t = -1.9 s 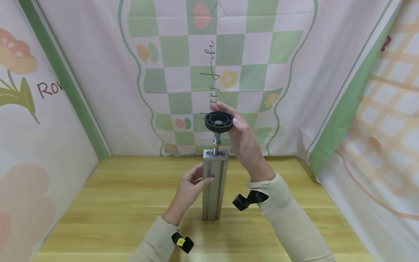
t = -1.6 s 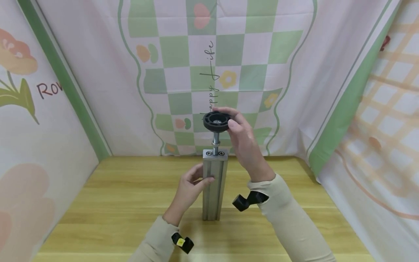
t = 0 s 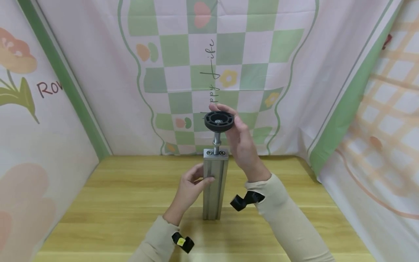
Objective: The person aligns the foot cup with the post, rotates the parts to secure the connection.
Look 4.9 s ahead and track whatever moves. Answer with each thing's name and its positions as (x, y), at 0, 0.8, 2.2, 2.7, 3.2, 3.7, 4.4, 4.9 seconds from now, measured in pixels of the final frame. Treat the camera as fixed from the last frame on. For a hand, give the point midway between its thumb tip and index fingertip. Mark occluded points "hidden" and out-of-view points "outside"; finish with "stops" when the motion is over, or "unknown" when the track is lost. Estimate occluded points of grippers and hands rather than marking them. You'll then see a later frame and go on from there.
right hand: (235, 111) (235, 119) (234, 116) (234, 120) (232, 122) (234, 112) (236, 116) (235, 122)

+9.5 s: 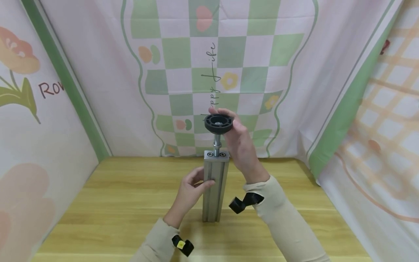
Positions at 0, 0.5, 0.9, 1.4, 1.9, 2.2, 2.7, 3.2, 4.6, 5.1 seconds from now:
right hand: (234, 115) (235, 122) (231, 126) (235, 110) (233, 115) (235, 121) (233, 124) (233, 113) stops

